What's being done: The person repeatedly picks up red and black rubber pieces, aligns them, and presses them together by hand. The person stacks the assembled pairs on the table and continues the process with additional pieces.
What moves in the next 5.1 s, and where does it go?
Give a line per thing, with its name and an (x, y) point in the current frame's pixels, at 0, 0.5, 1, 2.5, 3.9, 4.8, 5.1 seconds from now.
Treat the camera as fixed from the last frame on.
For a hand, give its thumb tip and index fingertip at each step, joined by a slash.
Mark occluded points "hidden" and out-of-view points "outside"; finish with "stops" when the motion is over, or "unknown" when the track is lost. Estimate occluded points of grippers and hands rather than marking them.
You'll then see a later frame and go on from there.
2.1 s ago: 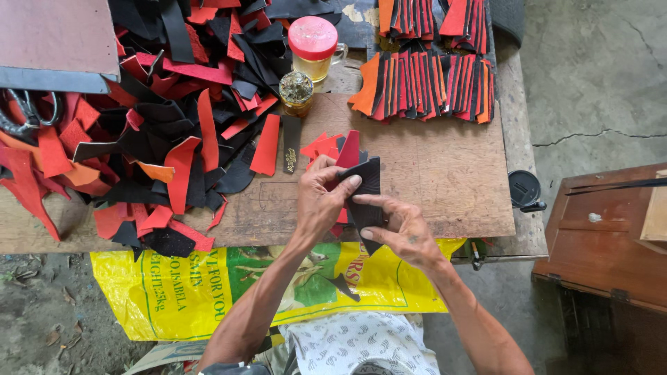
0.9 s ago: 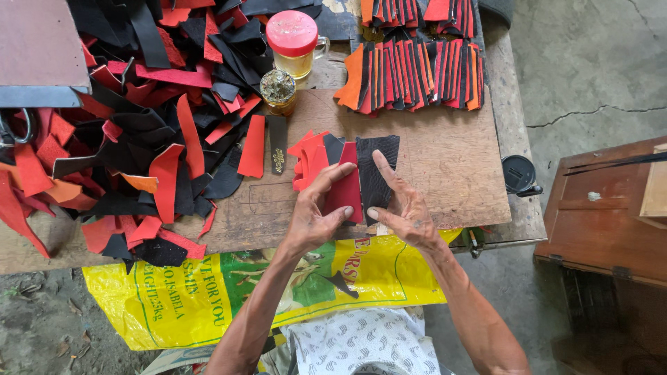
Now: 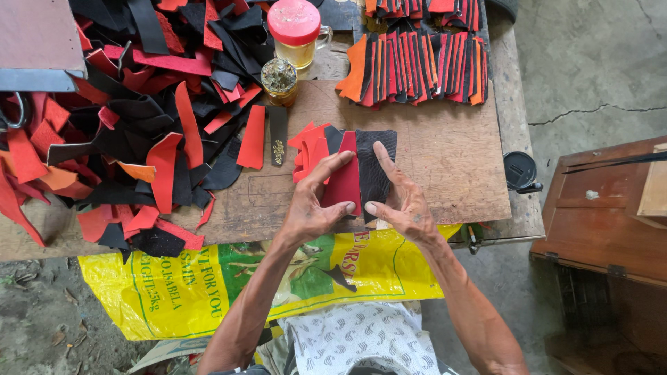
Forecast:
dark red rubber piece: (345, 180) (343, 181) (339, 179) (337, 181) (345, 188) (345, 189) (347, 195)
textured black rubber piece: (373, 172) (372, 172) (369, 183) (368, 184) (375, 185) (373, 190) (375, 196)
left hand: (356, 209)/(349, 154) (355, 210)/(349, 154) (353, 204)/(351, 162) (349, 203)/(339, 157) (359, 210)/(351, 165) (351, 198)/(349, 174) (356, 206)/(351, 178)
right hand: (368, 209)/(378, 148) (367, 209)/(376, 148) (363, 204)/(359, 170) (355, 208)/(364, 159) (365, 199)/(365, 170) (363, 203)/(366, 168) (368, 207)/(365, 178)

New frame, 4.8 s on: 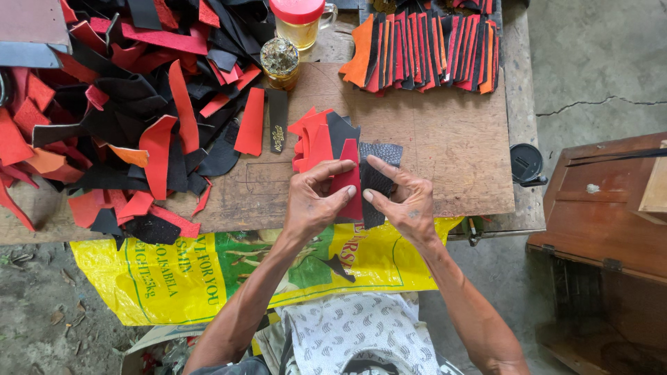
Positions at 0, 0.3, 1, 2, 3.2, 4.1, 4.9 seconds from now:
dark red rubber piece: (348, 180) (349, 186) (349, 198) (351, 193) (351, 207) (352, 211) (350, 213)
textured black rubber piece: (376, 181) (378, 188) (379, 185) (378, 204) stops
left hand: (354, 189)/(353, 165) (359, 198)/(355, 169) (353, 190)/(354, 168) (361, 198)/(356, 173) (353, 192)/(353, 172) (355, 195)/(356, 176) (353, 187)/(346, 180)
right hand: (366, 195)/(370, 159) (371, 200)/(369, 169) (369, 195)/(369, 166) (372, 190)/(373, 168) (369, 191)/(371, 170) (370, 189)/(373, 168) (368, 183)/(382, 149)

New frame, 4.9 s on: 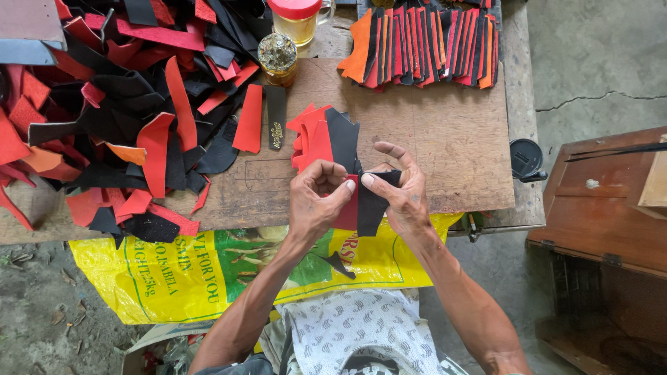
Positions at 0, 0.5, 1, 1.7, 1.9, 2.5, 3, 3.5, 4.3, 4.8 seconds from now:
textured black rubber piece: (372, 204) (370, 207) (375, 204) (374, 206) (374, 205) (374, 207) (374, 205) (372, 202) (375, 197) (373, 184)
left hand: (351, 184)/(344, 177) (352, 188)/(346, 180) (348, 178)/(335, 169) (352, 184)/(340, 183) (351, 183)/(340, 180) (354, 188)/(340, 184) (351, 186)/(336, 180) (350, 185)/(336, 183) (350, 186)/(336, 182) (345, 175)/(328, 164)
right hand: (367, 180)/(380, 146) (364, 184)/(376, 152) (367, 182)/(376, 140) (363, 191)/(368, 152) (361, 190)/(369, 152) (362, 191)/(369, 159) (363, 191)/(373, 147) (362, 189)/(376, 144) (362, 192)/(383, 143) (371, 185)/(380, 149)

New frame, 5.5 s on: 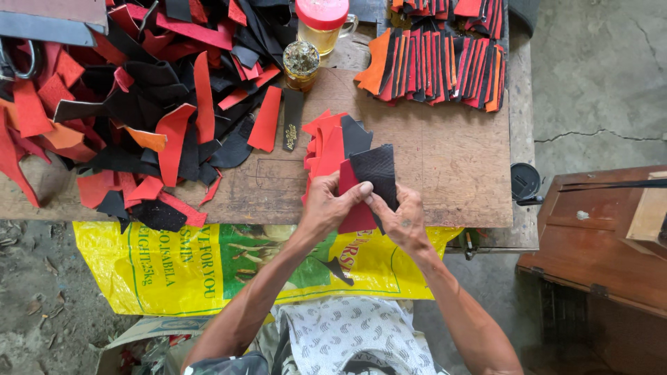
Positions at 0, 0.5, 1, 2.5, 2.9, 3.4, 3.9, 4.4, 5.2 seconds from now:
dark red rubber piece: (352, 206) (352, 206) (349, 204) (342, 183) (329, 184) (342, 186) (326, 148) stops
textured black rubber piece: (377, 181) (376, 175) (379, 190) (364, 149) (353, 161) (361, 146) (368, 171) stops
orange rubber piece: (375, 65) (375, 65) (375, 65) (375, 65) (375, 65) (375, 65) (393, 58) (393, 51) (349, 143)
left hand: (366, 185)/(366, 182) (360, 165)/(351, 174) (352, 163)/(353, 178) (342, 117)/(342, 115) (339, 125)/(335, 125) (347, 136)/(335, 114) (384, 114)/(401, 78) (383, 55)/(393, 47) (359, 146)/(370, 152)
right hand: (367, 194)/(365, 187) (363, 193)/(361, 187) (370, 187)/(365, 179) (364, 196)/(367, 209) (384, 198)/(381, 193) (349, 190)/(345, 162) (417, 144)/(412, 132) (404, 125)/(395, 101) (384, 165)/(392, 154)

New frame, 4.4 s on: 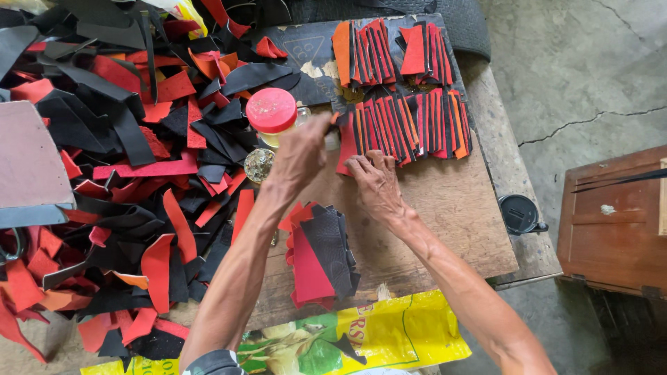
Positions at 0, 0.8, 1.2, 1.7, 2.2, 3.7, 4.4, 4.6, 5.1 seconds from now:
orange rubber piece: (333, 120) (308, 223) (295, 245) (310, 232) (317, 249) (322, 232) (330, 229) stops
smooth black rubber piece: hidden (340, 242) (367, 243) (342, 251) (342, 244) (354, 228) (358, 225) stops
left hand: (321, 131)/(328, 121) (314, 227)/(327, 228) (272, 231)/(275, 216) (317, 251)/(326, 237) (329, 246)/(331, 235) (325, 271)/(316, 219) (331, 269)/(316, 217) (333, 267)/(317, 216) (335, 264)/(323, 216)
right hand: (365, 181)/(349, 163) (343, 238)/(349, 225) (387, 245)/(386, 211) (363, 263)/(368, 244) (351, 275)/(364, 254) (355, 258)/(355, 215) (360, 250)/(359, 209) stops

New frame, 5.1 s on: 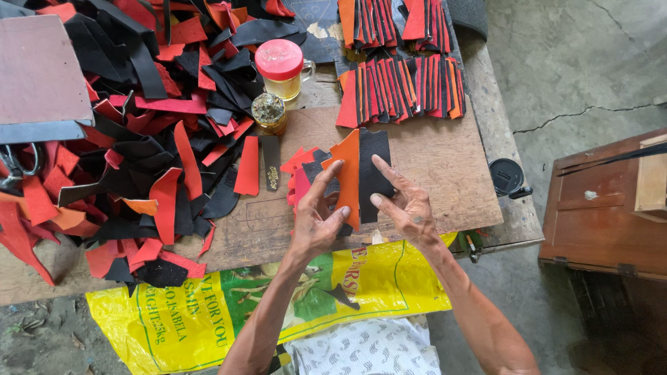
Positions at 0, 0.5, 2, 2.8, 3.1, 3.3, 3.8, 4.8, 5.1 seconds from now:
orange rubber piece: (348, 176) (347, 175) (336, 171) (340, 173) (340, 173) (340, 172) (337, 173) (331, 172) (331, 176)
smooth black rubber piece: (373, 175) (373, 174) (363, 181) (365, 182) (365, 182) (365, 181) (365, 182) (360, 183) (360, 183)
left hand: (349, 210)/(340, 163) (348, 210)/(345, 167) (338, 213)/(328, 163) (339, 210)/(330, 161) (338, 210)/(332, 163) (341, 213)/(329, 165) (317, 199)/(309, 165) (335, 210)/(336, 173) (342, 227)/(334, 173)
right hand: (373, 200)/(376, 160) (369, 203)/(369, 163) (361, 224)/(362, 172) (363, 211)/(363, 173) (362, 215)/(364, 173) (360, 222)/(365, 173) (369, 215)/(374, 166) (360, 220)/(356, 192) (357, 227)/(354, 189)

